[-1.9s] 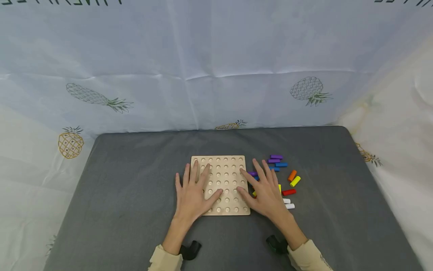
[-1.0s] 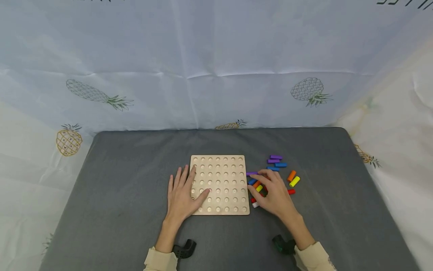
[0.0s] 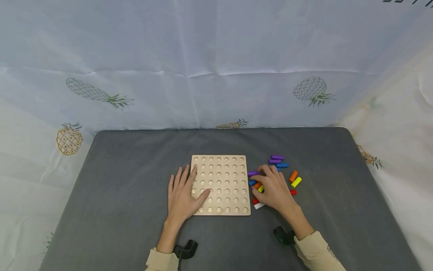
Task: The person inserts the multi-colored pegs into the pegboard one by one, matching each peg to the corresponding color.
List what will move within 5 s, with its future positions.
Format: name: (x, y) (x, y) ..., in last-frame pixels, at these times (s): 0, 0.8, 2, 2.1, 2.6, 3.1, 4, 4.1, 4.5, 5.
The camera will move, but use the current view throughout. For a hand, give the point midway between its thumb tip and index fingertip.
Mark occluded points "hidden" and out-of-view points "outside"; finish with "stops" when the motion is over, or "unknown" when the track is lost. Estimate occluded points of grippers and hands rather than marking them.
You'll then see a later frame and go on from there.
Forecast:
blue peg: (252, 183) (255, 176) (232, 159) (230, 159) (227, 158) stops
right hand: (254, 185) (252, 178) (230, 162) (229, 162) (225, 159) stops

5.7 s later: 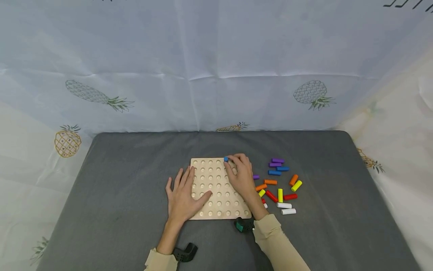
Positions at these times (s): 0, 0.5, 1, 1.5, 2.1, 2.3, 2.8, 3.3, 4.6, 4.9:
blue peg: (274, 172) (274, 172) (274, 172) (274, 172) (274, 172) (274, 172) (274, 172) (274, 172) (267, 164) (261, 162)
right hand: (225, 161) (225, 161) (230, 161) (245, 166) (268, 172) (271, 173) (272, 175) (271, 173) (267, 167) (261, 165)

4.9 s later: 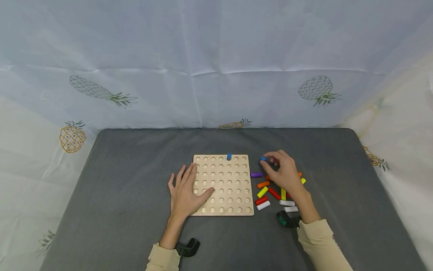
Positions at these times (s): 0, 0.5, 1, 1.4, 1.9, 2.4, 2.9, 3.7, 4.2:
blue peg: (264, 159) (253, 155) (243, 153) (239, 154) (237, 155) stops
right hand: (264, 163) (252, 158) (243, 155) (239, 156) (237, 157) (237, 159) (236, 159) (243, 158) (257, 163)

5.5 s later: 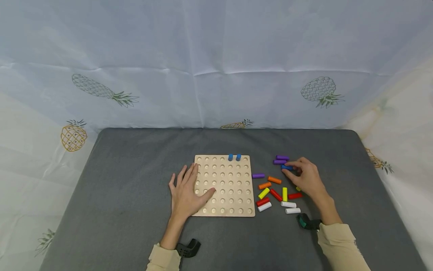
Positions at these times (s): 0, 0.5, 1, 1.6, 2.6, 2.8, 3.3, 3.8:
blue peg: (288, 167) (286, 170) (283, 165) (274, 159) (250, 155) (248, 156) stops
right hand: (286, 171) (284, 172) (283, 170) (274, 163) (248, 158) stops

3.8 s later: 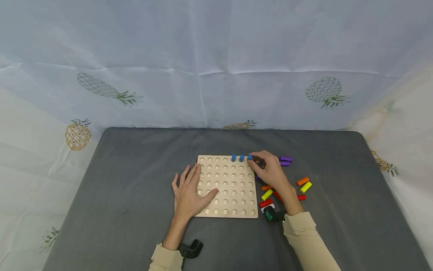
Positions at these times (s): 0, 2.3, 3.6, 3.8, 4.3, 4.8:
purple peg: hidden (262, 177) (258, 169) (255, 167) (246, 164) (241, 163)
right hand: (249, 160) (259, 181) (254, 172) (251, 171) (244, 169) (239, 167)

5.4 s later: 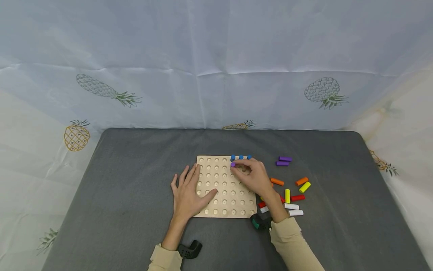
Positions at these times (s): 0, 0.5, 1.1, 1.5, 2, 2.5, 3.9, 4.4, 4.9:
right hand: (232, 169) (232, 169) (232, 169) (233, 169) (241, 169) (255, 167) (279, 167) stops

